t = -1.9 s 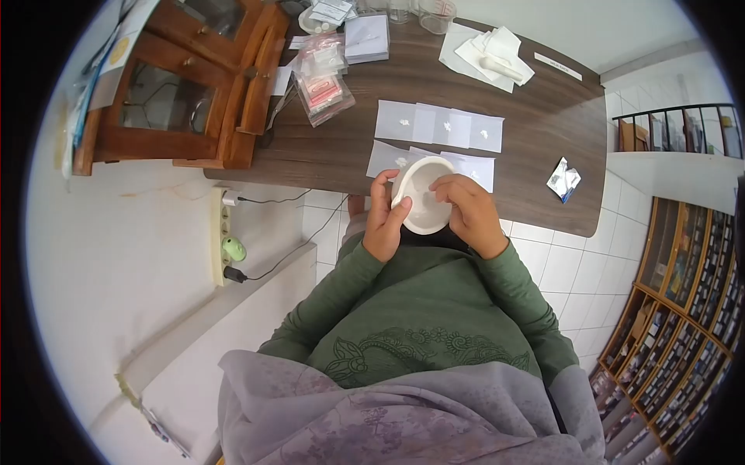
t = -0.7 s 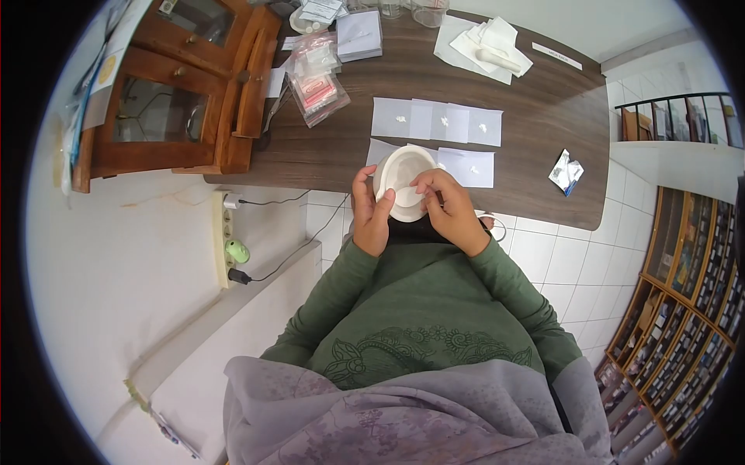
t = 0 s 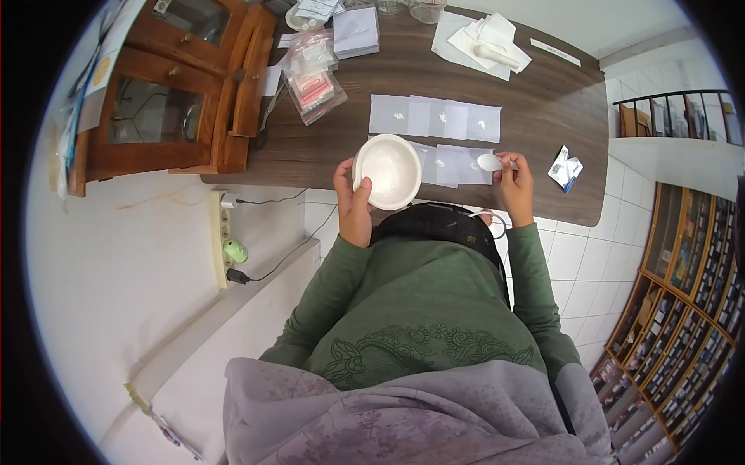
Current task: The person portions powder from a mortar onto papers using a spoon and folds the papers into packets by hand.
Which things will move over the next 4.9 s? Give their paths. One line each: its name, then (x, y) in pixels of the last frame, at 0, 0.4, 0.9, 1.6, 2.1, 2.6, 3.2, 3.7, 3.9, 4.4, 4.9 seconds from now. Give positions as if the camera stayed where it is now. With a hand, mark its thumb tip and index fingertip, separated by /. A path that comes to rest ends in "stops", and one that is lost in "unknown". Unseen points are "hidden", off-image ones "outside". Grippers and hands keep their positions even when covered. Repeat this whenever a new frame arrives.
white ceramic mortar: (388, 172) (385, 171) (385, 170) (399, 173) (417, 182) (416, 186) (416, 187) (415, 187) (414, 187) (406, 186) (392, 191)
small white plastic spoon: (491, 162) (483, 161) (479, 162) (477, 161) (424, 183) (430, 185) (428, 197) (424, 188) (420, 184) (410, 198) (393, 206)
left hand: (363, 179)/(353, 158) (360, 179)/(352, 159) (359, 178)/(351, 157) (374, 178)/(365, 157) (395, 187)/(384, 161) stops
right hand: (504, 161)/(501, 161) (495, 166)/(492, 162) (492, 169)/(488, 163) (496, 161)/(493, 159) (450, 192)/(440, 189) (462, 197)/(449, 193) (457, 202)/(445, 200) (456, 193)/(445, 192) (450, 189)/(439, 188) (435, 203)/(424, 200) (416, 201)/(406, 204)

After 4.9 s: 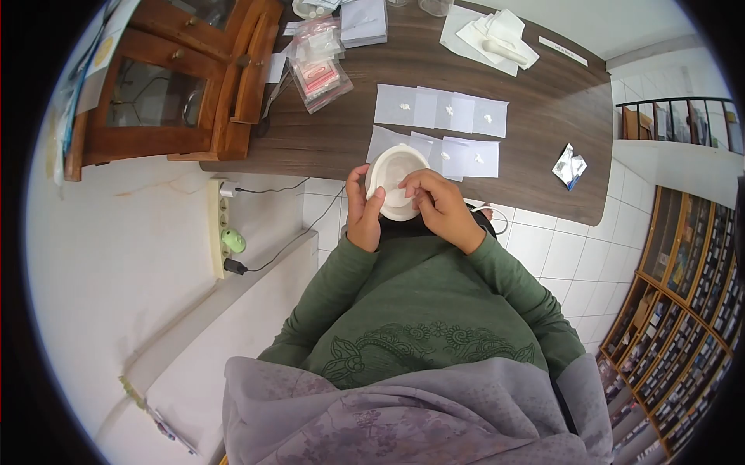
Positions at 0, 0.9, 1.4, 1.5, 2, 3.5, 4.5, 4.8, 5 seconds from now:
white ceramic mortar: (398, 181) (359, 157) (354, 156) (355, 156) (354, 155) hidden (341, 168) (368, 168) (394, 173)
small white plastic spoon: (399, 196) (471, 115) (460, 105) (458, 105) (453, 105) (431, 101) (402, 102) (386, 147) (392, 157)
left hand: (379, 190)/(369, 167) (331, 165)/(326, 150) (325, 167)/(321, 153) stops
right hand: (422, 192)/(413, 194) (488, 111)/(483, 112) (474, 102)/(468, 102) (472, 101)/(466, 101) (469, 107)/(464, 104) (445, 99)/(438, 97) (415, 99)/(406, 98) (417, 148)/(401, 145) (417, 160)/(401, 155)

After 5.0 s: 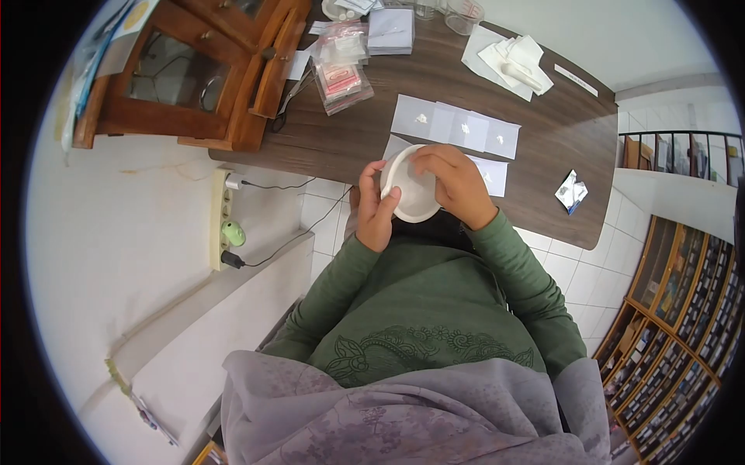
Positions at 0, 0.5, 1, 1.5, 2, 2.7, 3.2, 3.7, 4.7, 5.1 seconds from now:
white ceramic mortar: (413, 184) (425, 181) (418, 179) (417, 180) (406, 175) (344, 153) (359, 159) (361, 159) (365, 158) (369, 157)
small white plastic spoon: (414, 169) (437, 181) (429, 185) (420, 192) (463, 177) (524, 169) (514, 137) (510, 138) (513, 138) (517, 138)
left hand: (394, 188)/(383, 160) (405, 185)/(393, 157) (402, 185)/(385, 156) (404, 188)/(387, 160) (379, 174)/(374, 158) (312, 163)/(328, 145) (325, 167)/(342, 152) (327, 165)/(343, 150) (330, 163)/(347, 150) (334, 163)/(350, 149)
right hand: (437, 174)/(424, 167) (460, 191)/(450, 184) (450, 190)/(442, 185) (439, 191)/(433, 189) (480, 173)/(477, 172) (541, 170)/(538, 168) (526, 140)/(523, 137) (521, 140)/(518, 135) (523, 140)/(521, 135) (529, 140)/(526, 138)

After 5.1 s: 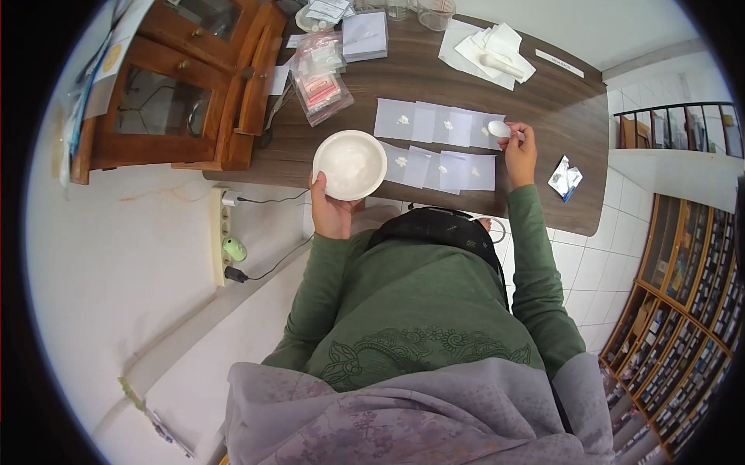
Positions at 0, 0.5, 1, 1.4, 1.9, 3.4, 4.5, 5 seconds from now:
white ceramic mortar: (350, 165) (354, 162) (354, 163) (355, 162) (356, 163) (404, 184) stops
small white plastic spoon: (501, 129) (486, 169) (480, 169) (482, 168) (486, 163) (431, 166) (417, 188) (407, 192)
left hand: (315, 174)/(332, 159) (322, 171)/(328, 157) (322, 170)/(328, 157) (323, 170)/(329, 157) (321, 170)/(337, 157) (383, 189)/(370, 160) (395, 197)/(375, 166) (395, 195)/(373, 164)
right hand: (513, 130)/(511, 128) (501, 172)/(498, 168) (494, 178)/(490, 170) (497, 178)/(491, 170) (501, 167)/(496, 164) (456, 166)/(445, 162) (437, 189)/(431, 185) (424, 190)/(420, 189)

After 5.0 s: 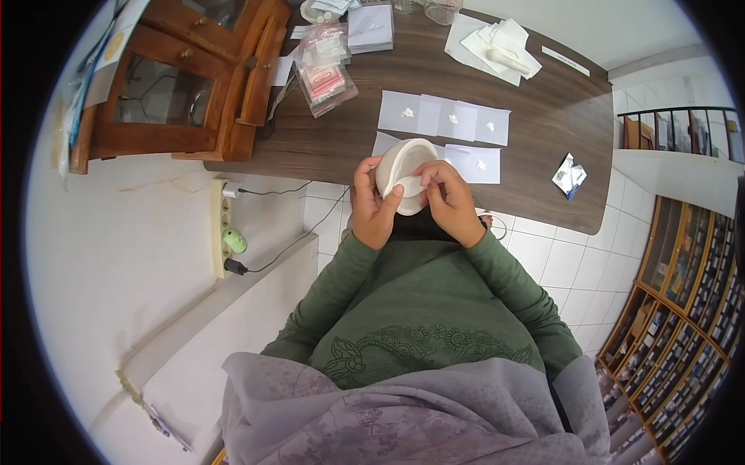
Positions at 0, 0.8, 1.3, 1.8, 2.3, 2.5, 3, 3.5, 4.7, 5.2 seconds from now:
white ceramic mortar: (407, 177) (395, 169) (388, 174) (392, 173) (388, 174) (389, 174) (392, 174) (415, 180) (397, 173) (371, 164)
small white plastic spoon: (411, 185) (475, 129) (470, 117) (534, 126) (503, 126) (498, 127) (504, 123) (419, 158) (406, 177) (473, 118)
left hand: (399, 187)/(378, 155) (376, 177)/(360, 152) (367, 183)/(353, 159) (366, 181)/(359, 159) (362, 181)/(352, 159) unknown
right hand: (429, 183)/(425, 182) (490, 127)/(488, 126) (482, 115)/(479, 113) (546, 129)/(546, 127) (514, 128)/(511, 125) (509, 129)/(507, 125) (516, 127)/(516, 121) (449, 163)/(436, 160) (422, 170)/(419, 169) (486, 117)/(482, 116)

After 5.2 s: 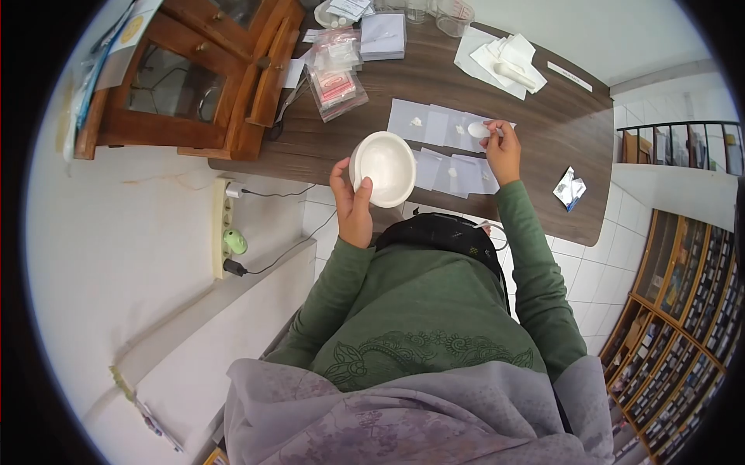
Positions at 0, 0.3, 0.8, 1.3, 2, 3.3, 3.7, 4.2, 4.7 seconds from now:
white ceramic mortar: (383, 170) (380, 172) (379, 172) (397, 175) (398, 178) (357, 170) (357, 172) (386, 174) (390, 170)
small white plastic spoon: (481, 130) (468, 127) (467, 126) (416, 155) (402, 176) (425, 119) (417, 118) (404, 151) (396, 177)
left hand: (363, 180)/(349, 158) (359, 183)/(345, 162) (353, 182)/(343, 162) (375, 183)/(365, 159) (383, 187)/(365, 159) (338, 181)/(324, 163) (338, 183)/(324, 164) (365, 181)/(351, 158) (371, 179)/(356, 155)
right hand: (493, 129)/(489, 128) (480, 128)/(476, 124) (480, 129)/(476, 124) (439, 154)/(429, 150) (427, 178)/(419, 175) (438, 116)/(434, 115) (433, 123)/(425, 119) (428, 150)/(422, 150) (418, 182)/(410, 177)

